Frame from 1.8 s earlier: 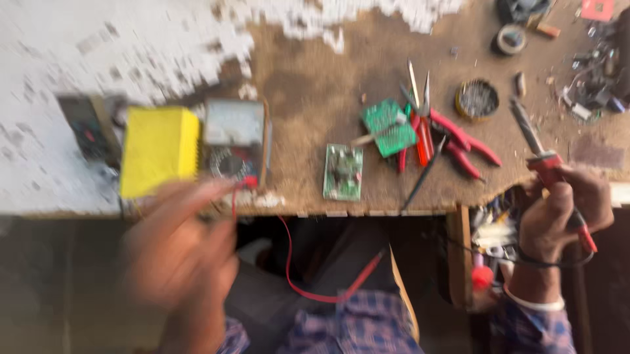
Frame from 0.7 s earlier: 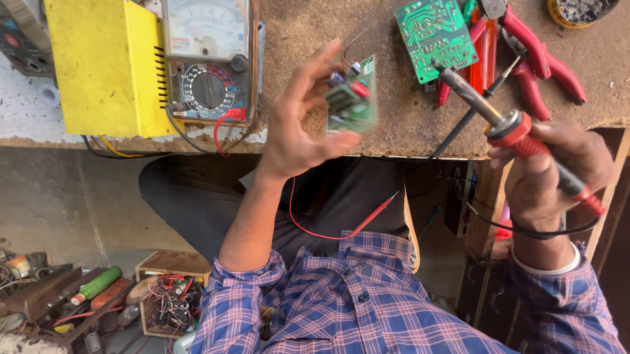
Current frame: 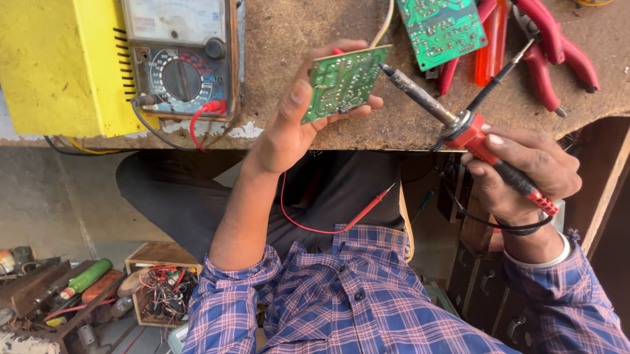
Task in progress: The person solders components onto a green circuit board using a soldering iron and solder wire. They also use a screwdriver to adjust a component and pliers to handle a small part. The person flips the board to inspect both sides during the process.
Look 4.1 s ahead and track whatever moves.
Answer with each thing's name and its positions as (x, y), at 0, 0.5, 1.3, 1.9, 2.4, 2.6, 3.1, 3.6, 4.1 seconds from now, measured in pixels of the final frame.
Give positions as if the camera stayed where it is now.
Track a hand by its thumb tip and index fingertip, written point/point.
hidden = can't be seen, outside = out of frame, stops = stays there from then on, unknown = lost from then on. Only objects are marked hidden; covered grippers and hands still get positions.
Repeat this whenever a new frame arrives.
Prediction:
red-handled soldering iron: (466, 132) (466, 134) (470, 138) (467, 135) (462, 133) (465, 136) (441, 117) (468, 92) (472, 103)
green circuit board with ribbon cable: (345, 84) (350, 91) (360, 94) (355, 91) (350, 87) (354, 89) (352, 75) (386, 46) (381, 52)
left hand: (298, 89)/(350, 54) (298, 103)/(354, 61) (316, 97)/(373, 54) (307, 100)/(357, 39) (303, 93)/(355, 33) (305, 101)/(356, 41) (313, 72)/(354, 34) (359, 61)/(386, 6) (343, 58)/(378, 1)
right hand: (470, 162)/(488, 141) (472, 167)/(488, 143) (474, 165)/(492, 142) (474, 159)/(492, 135) (466, 160)/(486, 133) (469, 162)/(488, 135) (450, 142)/(455, 125) (486, 115)/(472, 88) (488, 133)/(495, 106)

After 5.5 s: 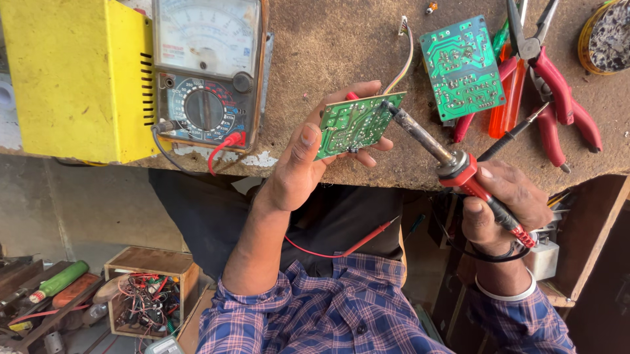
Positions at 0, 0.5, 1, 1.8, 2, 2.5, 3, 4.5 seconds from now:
right hand: (470, 201)/(479, 169) (466, 202)/(477, 170) (467, 205)/(477, 173) stops

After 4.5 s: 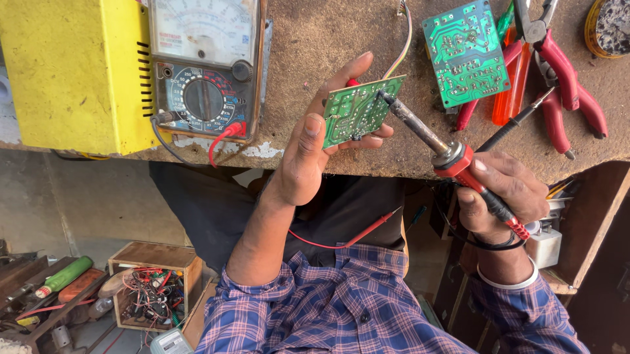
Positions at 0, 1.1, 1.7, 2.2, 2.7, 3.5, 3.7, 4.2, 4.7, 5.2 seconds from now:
red-handled soldering iron: (454, 161) (470, 158) (457, 160) outside outside (527, 163) (438, 184) (435, 176) (436, 176) (441, 176)
green circuit board with ribbon cable: (360, 110) (366, 109) (364, 113) (368, 102) (377, 105) (356, 102) (351, 108) (361, 115) (362, 113) (366, 112)
left hand: (307, 122)/(356, 71) (315, 121)/(360, 73) (320, 123)/(362, 78) (336, 135)/(354, 56) (363, 154)/(361, 64) (315, 133)/(352, 70) (295, 126)/(347, 66) (310, 132)/(357, 74) (313, 138)/(357, 75) (323, 140)/(360, 82)
right hand: (463, 191)/(476, 162) (485, 189)/(490, 156) (471, 190)/(479, 163) outside outside (537, 203)/(558, 168) (449, 216)/(463, 192) (439, 206)/(455, 179) (441, 208)/(456, 178) (446, 210)/(460, 177)

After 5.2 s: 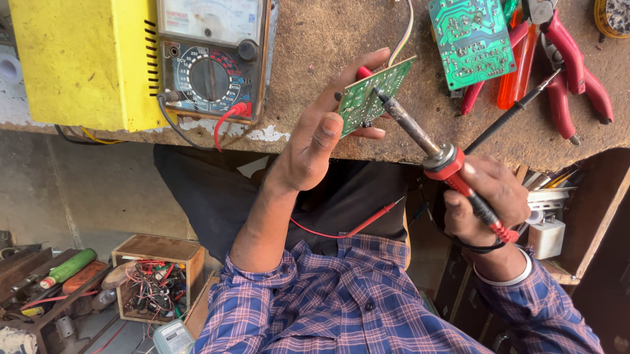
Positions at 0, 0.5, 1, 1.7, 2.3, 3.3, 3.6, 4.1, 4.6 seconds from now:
red-handled soldering iron: (445, 163) (441, 166) (446, 165) (442, 161) (450, 159) (457, 148) (450, 154) outside outside
green circuit board with ribbon cable: (372, 96) (372, 97) (372, 94) (372, 80) (379, 82) (376, 80) (372, 82) (381, 92) (395, 99)
left hand: (330, 123)/(366, 67) (328, 124)/(360, 65) (328, 119)/(360, 62) (340, 129)/(355, 61) (344, 126)/(363, 57) (348, 131)/(362, 56) (343, 130)/(356, 57) (358, 133)/(366, 49) (373, 132)/(372, 47)
right hand: (450, 197)/(465, 165) (445, 197)/(463, 168) (445, 196)/(465, 169) (444, 194)/(465, 166) (451, 193)/(469, 166) (476, 184)/(474, 151) (459, 184)/(466, 154) outside outside

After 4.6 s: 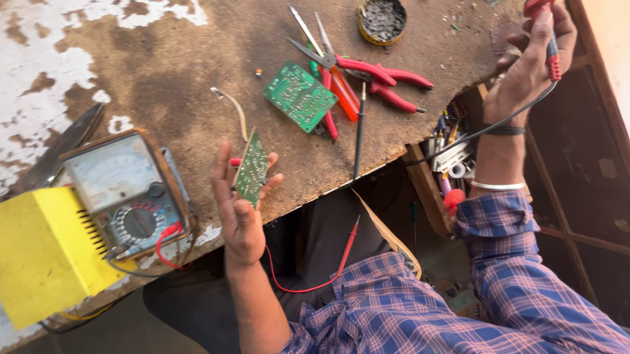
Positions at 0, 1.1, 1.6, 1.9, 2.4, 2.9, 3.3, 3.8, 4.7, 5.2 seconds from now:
red-handled soldering iron: (538, 8) (487, 52) stops
green circuit board with ribbon cable: (251, 168) (251, 203) (254, 195) (252, 195) (265, 191) (265, 190) (251, 189) (222, 188) (205, 197) (205, 197)
green and brown power supply circuit board: (300, 96) (300, 96) (300, 96) (300, 96) (300, 96) (300, 96) (300, 96) (300, 96) (282, 186) (275, 177)
left hand: (237, 203)/(222, 144) (287, 205)/(231, 171) (292, 206)/(258, 178) (300, 209)/(260, 181) (309, 205)/(275, 184) (312, 205)/(275, 183) (306, 197)/(243, 173) (267, 184)/(218, 173) (250, 211)/(226, 188) (254, 220)/(226, 189)
right hand: (551, 20)/(554, 7) (292, 204)/(268, 177) (301, 199)/(278, 173) (298, 195)/(281, 163) (300, 180)/(292, 155) (299, 180)/(290, 157) (299, 171)/(289, 145) (307, 160)/(305, 122) (303, 190)/(299, 158) (295, 196)/(291, 156)

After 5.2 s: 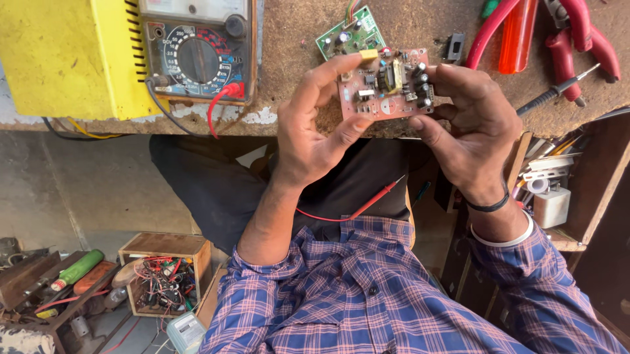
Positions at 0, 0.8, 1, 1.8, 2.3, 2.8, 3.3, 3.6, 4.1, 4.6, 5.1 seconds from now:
green and brown power supply circuit board: (386, 85) (378, 97) (419, 70) (398, 78) (389, 78) (389, 71) (381, 72) (387, 63) (396, 70) stops
left hand: (369, 120)/(350, 64) (378, 123)/(351, 73) (392, 128)/(362, 102) (399, 126)/(392, 105) (399, 131)/(363, 116) (400, 128)/(366, 122) (395, 125)/(361, 108) (372, 97)/(351, 89) (375, 100)/(355, 88) (374, 102)/(354, 91) (374, 97)/(351, 90)
right hand: (412, 118)/(440, 66) (409, 116)/(416, 106) (440, 110)/(434, 104) (412, 121)/(406, 114) (394, 133)/(396, 109) (409, 116)/(409, 106) (405, 135)/(396, 109) (498, 111)/(482, 99) outside outside outside

